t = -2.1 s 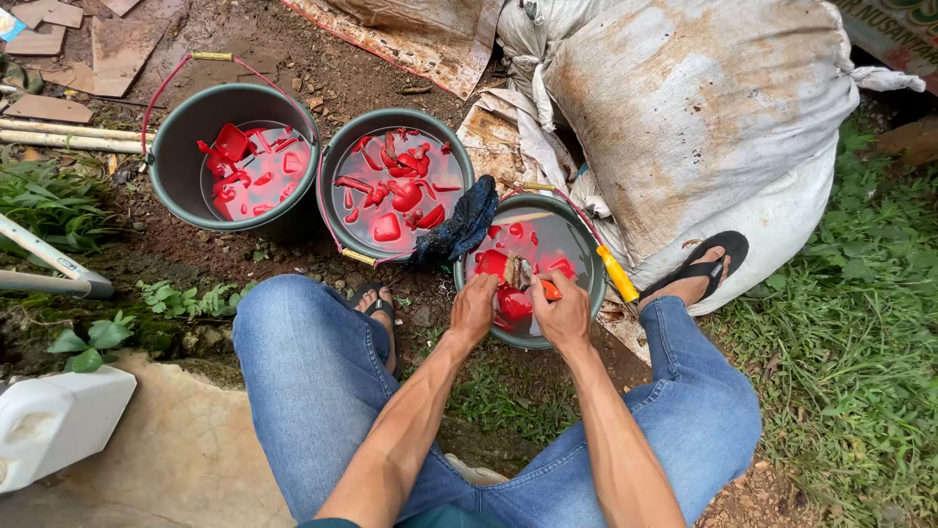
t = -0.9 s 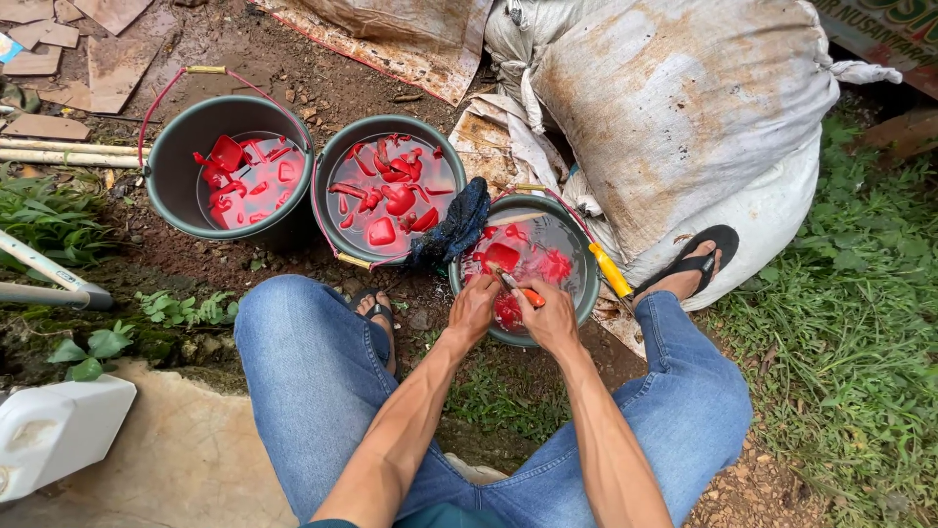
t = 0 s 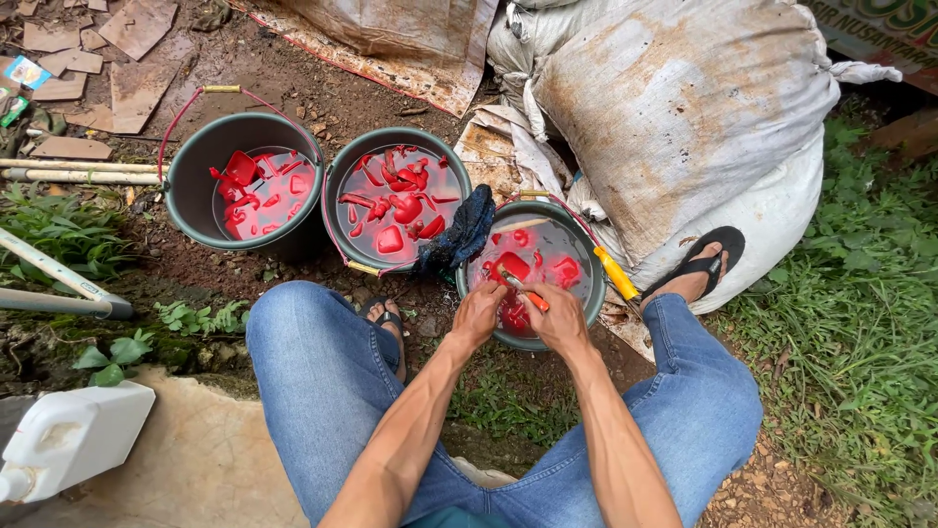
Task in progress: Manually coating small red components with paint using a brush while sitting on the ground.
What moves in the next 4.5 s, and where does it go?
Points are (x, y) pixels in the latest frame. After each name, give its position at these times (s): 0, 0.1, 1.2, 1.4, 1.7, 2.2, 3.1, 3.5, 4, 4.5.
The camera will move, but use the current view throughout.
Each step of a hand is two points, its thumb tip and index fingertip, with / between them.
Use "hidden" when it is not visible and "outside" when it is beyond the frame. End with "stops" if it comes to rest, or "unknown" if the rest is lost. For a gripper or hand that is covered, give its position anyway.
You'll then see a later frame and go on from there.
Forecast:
paintbrush with orange handle: (523, 289) (533, 281) (544, 274) (536, 292) (566, 281) (550, 277) (549, 279) (543, 279) (528, 285) (530, 282)
red plastic piece: (511, 268) (507, 272) (516, 274) (520, 267) (514, 262) (515, 246) (506, 240) (502, 242) (513, 250) (518, 251)
left hand: (496, 294)/(501, 302) (493, 293)/(500, 300) (503, 290)/(506, 299) (505, 286)/(512, 298) (507, 292)/(501, 294) (510, 286)/(508, 284) (505, 272)/(495, 277) (501, 277)/(490, 282) (484, 272)/(483, 283) (486, 276)/(485, 284)
right hand: (525, 299)/(522, 293) (528, 289)/(529, 283) (544, 283)/(543, 279) (534, 299)/(532, 291) (569, 283)/(561, 276) (553, 281)/(548, 277) (548, 280)/(545, 279) (543, 282)/(541, 285) (535, 296)/(527, 293) (532, 292)/(527, 284)

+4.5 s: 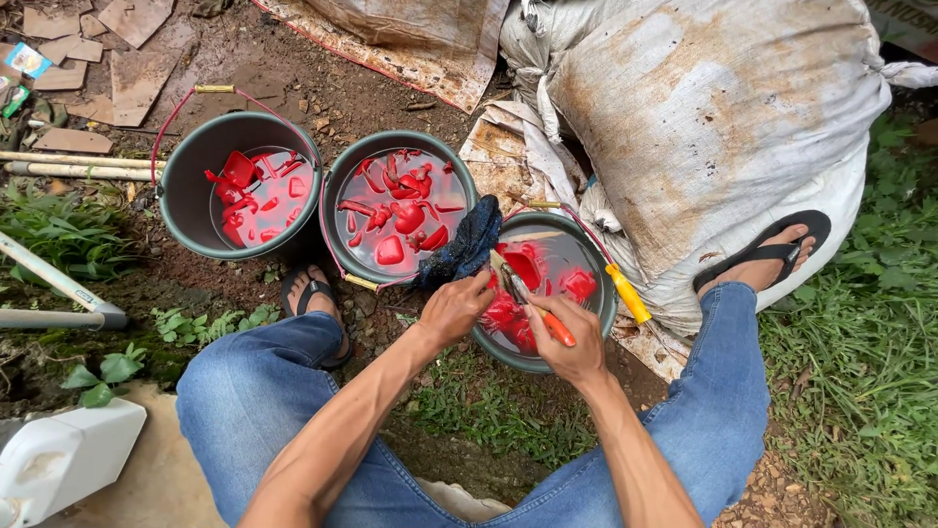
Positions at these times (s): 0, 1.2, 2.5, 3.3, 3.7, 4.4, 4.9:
paintbrush with orange handle: (529, 301) (532, 304) (537, 295) (543, 287) (532, 294) (545, 288) (551, 284)
red plastic piece: (519, 264) (508, 264) (500, 276) (493, 280) (486, 276) (491, 276) (495, 257)
left hand: (485, 290)/(483, 297) (480, 296)/(480, 300) (501, 296)/(495, 293) (473, 273)/(473, 274) (482, 270)/(480, 273) (474, 266)/(472, 270) (485, 265)/(477, 274)
right hand: (530, 311)/(526, 303) (534, 306)/(530, 307) (536, 297)/(534, 292) (543, 294)/(537, 286) (529, 301)/(526, 296) (547, 290)/(544, 285) (553, 293)/(548, 288)

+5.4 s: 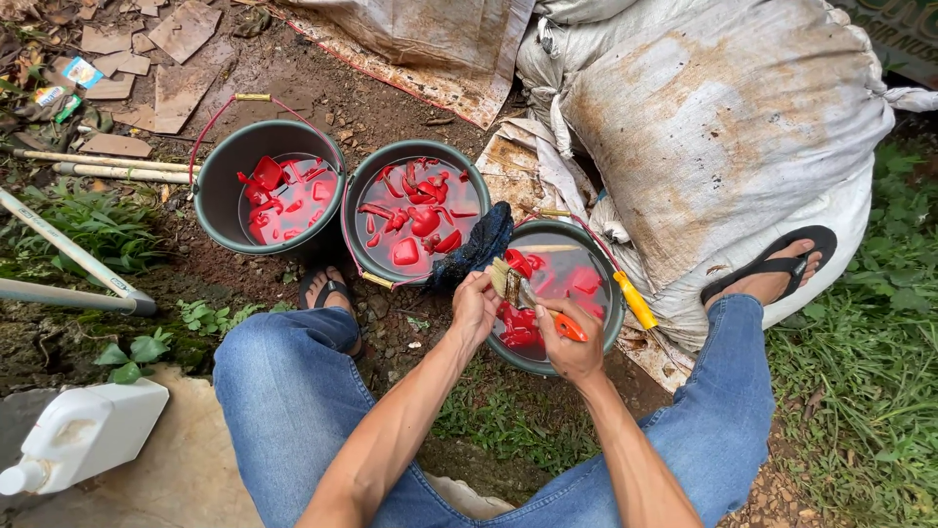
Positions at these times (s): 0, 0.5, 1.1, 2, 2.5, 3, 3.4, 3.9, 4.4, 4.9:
paintbrush with orange handle: (536, 302) (560, 289) (565, 292) (552, 293) (565, 290) (541, 304) (536, 309) (552, 305) (562, 292) (559, 294)
left hand: (487, 270)/(485, 275) (493, 269)/(483, 281) (500, 279)/(497, 268) (510, 294)/(514, 280) (508, 293)/(512, 281) (512, 295)/(514, 284) (511, 291)/(512, 279) (506, 282)/(506, 267) (496, 263)/(506, 277) (497, 265)/(508, 294)
right hand: (535, 309)/(531, 305) (564, 291)/(560, 288) (567, 290)/(565, 290) (552, 295)/(549, 293) (573, 293)/(565, 291) (540, 306)/(538, 307) (539, 315)/(536, 315) (562, 311)/(557, 306) (555, 298)/(553, 296) (562, 298)/(549, 290)

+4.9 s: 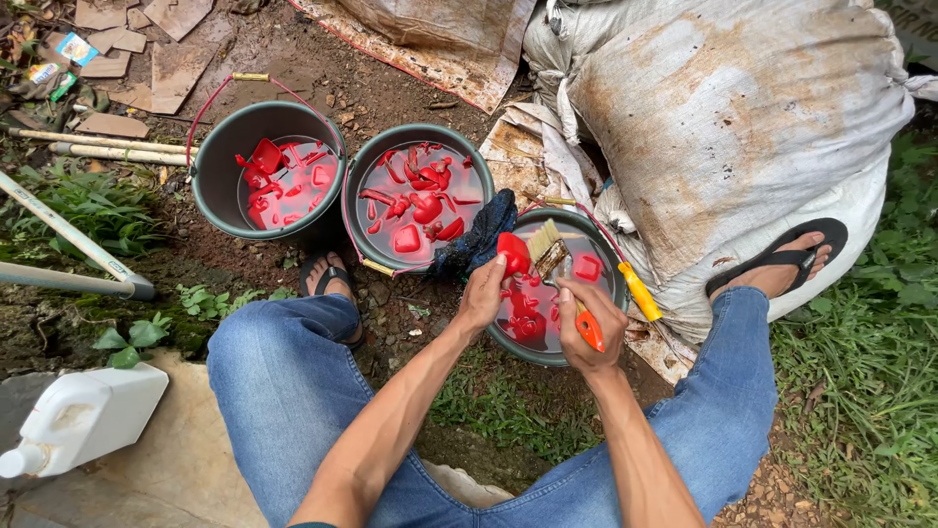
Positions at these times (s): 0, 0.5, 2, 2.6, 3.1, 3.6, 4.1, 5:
paintbrush with orange handle: (566, 286) (547, 298) (575, 281) (561, 284) (533, 299) (532, 300) (565, 288) (560, 288)
red plastic piece: (513, 252) (512, 255) (492, 254) (496, 257) (488, 261) (488, 261) (503, 251) (491, 254)
left hand: (503, 256)/(513, 285) (492, 262)/(514, 297) (464, 245)/(480, 275) (484, 246)/(478, 249) (493, 243)/(498, 242) (493, 242)/(496, 241) (485, 243)/(491, 239) (469, 243)/(482, 247)
right hand: (569, 290)/(556, 283) (546, 299)/(537, 298) (576, 280)/(572, 274) (541, 304)/(541, 296) (532, 322)/(521, 294) (529, 323)/(520, 293) (558, 305)/(555, 276) (549, 298)/(553, 283)

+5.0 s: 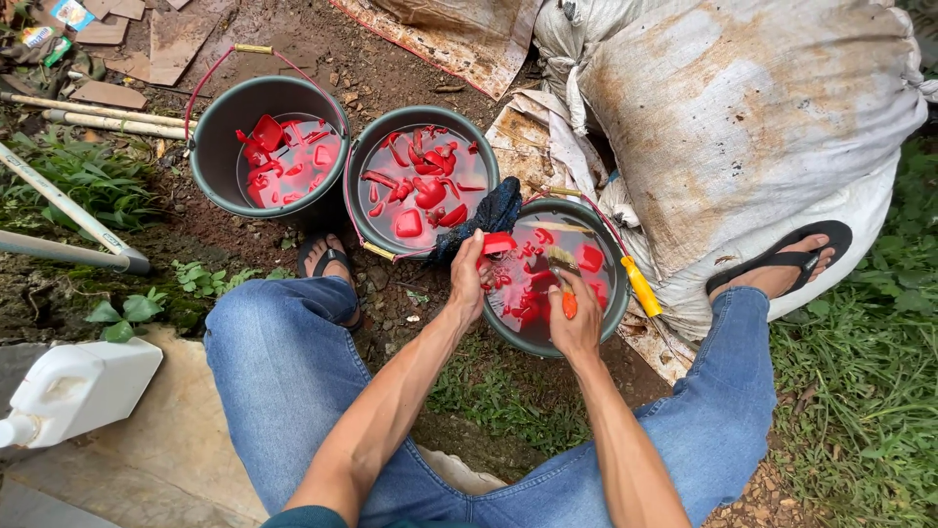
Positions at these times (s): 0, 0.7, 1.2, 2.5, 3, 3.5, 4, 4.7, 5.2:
paintbrush with orange handle: (564, 282) (537, 289) (532, 290) (564, 287) (528, 303) (543, 294) (565, 284) (523, 305) (527, 299)
red plastic piece: (497, 243) (488, 250) (486, 247) (489, 248) (486, 263) (486, 257) (488, 250) (477, 257) (474, 254)
left hand: (476, 231)/(488, 236) (480, 234)/(488, 252) (477, 229)/(484, 254) (461, 237)/(491, 239) (474, 248)/(499, 252) (467, 247)/(496, 245) (465, 229)/(497, 241) (474, 239)/(496, 238) (463, 241)/(486, 235)
right hand: (553, 292)/(557, 276) (542, 309)/(535, 277) (537, 318)/(530, 286) (563, 297)/(558, 279) (530, 327)/(522, 294) (543, 326)/(537, 287) (571, 308)/(566, 275) (528, 332)/(519, 296) (525, 333)/(521, 291)

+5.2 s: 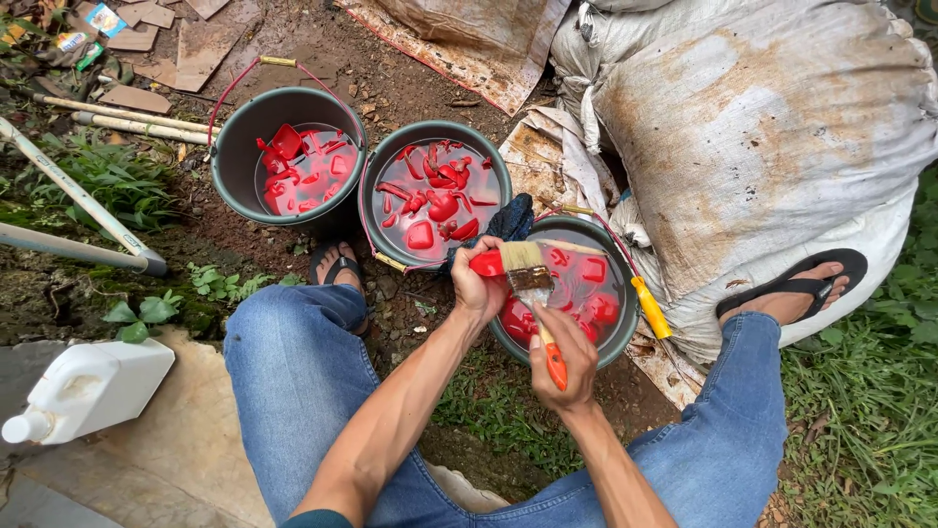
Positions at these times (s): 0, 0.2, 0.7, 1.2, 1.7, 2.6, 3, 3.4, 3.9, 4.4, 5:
paintbrush with orange handle: (538, 309) (545, 307) (555, 321) (599, 301) (550, 316) (551, 318) (546, 317) (544, 320) (539, 322) (547, 320) (548, 321)
red plastic piece: (487, 263) (489, 263) (497, 250) (511, 272) (517, 272) stops
left hand: (476, 249)/(499, 244) (476, 248)/(502, 245) (470, 229)/(496, 240) (489, 236)/(516, 258) (519, 250)/(520, 273) (508, 248)/(520, 284) (508, 246)/(525, 279) (505, 251)/(525, 273) stops
right hand: (536, 344)/(532, 301) (549, 334)/(545, 299) (556, 334)/(550, 319) (608, 306)/(604, 290) (552, 331)/(544, 307) (550, 332)/(541, 310) (548, 330)/(538, 311) (546, 335)/(536, 316) (541, 336)/(532, 321) (546, 328)/(537, 310) (544, 328)/(537, 314)

